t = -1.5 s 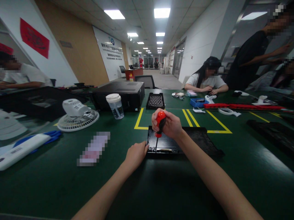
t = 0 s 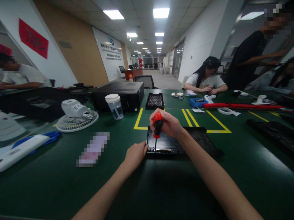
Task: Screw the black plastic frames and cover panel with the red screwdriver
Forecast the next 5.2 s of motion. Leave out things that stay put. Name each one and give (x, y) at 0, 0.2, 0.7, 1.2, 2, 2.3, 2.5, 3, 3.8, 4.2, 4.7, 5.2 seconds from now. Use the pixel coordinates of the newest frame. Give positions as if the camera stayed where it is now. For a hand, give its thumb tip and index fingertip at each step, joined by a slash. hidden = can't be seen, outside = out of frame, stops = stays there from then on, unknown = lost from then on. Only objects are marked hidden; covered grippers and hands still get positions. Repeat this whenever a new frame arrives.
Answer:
right hand: (162, 113)/(155, 118) (162, 113)/(155, 118) (161, 114)/(158, 117) (160, 116)/(160, 117) (158, 117)/(162, 117) (158, 117)/(162, 117) (156, 117)/(162, 118) (153, 118)/(162, 118) (152, 116)/(163, 120) (152, 116)/(162, 121) (151, 117)/(162, 122) (150, 117)/(158, 117)

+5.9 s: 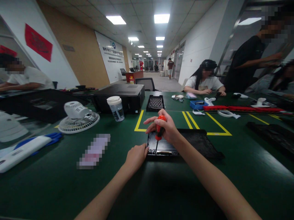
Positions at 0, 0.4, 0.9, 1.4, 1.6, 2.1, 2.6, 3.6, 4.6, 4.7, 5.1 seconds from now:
right hand: (156, 121)/(162, 117) (155, 121)/(158, 116) (163, 115)/(154, 123) (161, 116)/(154, 123) (161, 116)/(154, 123) (161, 115)/(154, 123) (161, 114)/(155, 121) (158, 117)/(159, 121) (156, 119)/(159, 121) stops

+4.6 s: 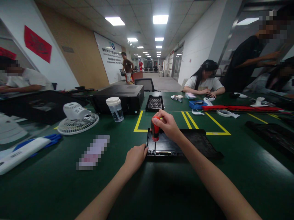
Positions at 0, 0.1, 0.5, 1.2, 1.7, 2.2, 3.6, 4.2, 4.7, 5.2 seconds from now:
right hand: (154, 119)/(157, 122) (153, 119)/(157, 122) (152, 120)/(158, 122) (153, 120)/(162, 123) (151, 121)/(159, 121) (155, 119)/(159, 118) (160, 116)/(154, 125) (158, 116)/(152, 125) (158, 116)/(152, 124) (159, 116)/(152, 123)

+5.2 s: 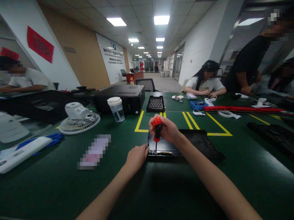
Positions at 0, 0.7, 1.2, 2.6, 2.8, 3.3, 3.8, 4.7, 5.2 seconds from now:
right hand: (161, 116)/(154, 123) (160, 117)/(158, 122) (158, 119)/(158, 122) (154, 120)/(163, 122) (154, 121)/(164, 121) (153, 121)/(165, 122) (152, 121)/(164, 125) (152, 121)/(162, 121) (155, 119)/(149, 117)

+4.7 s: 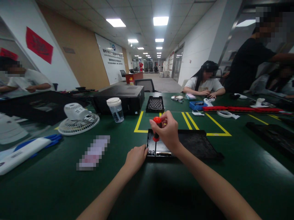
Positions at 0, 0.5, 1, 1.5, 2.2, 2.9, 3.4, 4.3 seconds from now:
right hand: (151, 121)/(161, 122) (154, 120)/(148, 117) (152, 126)/(149, 124) (155, 124)/(155, 124) (160, 116)/(154, 123) (162, 116)/(156, 122) (160, 119)/(156, 122) (158, 121)/(158, 123)

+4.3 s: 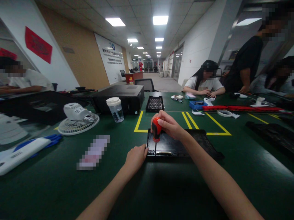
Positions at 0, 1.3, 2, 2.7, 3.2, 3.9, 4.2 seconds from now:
right hand: (158, 121)/(158, 122) (156, 123)/(162, 122) (155, 123)/(165, 121) (153, 121)/(165, 122) (154, 119)/(165, 122) (154, 120)/(165, 123) (155, 119)/(161, 118)

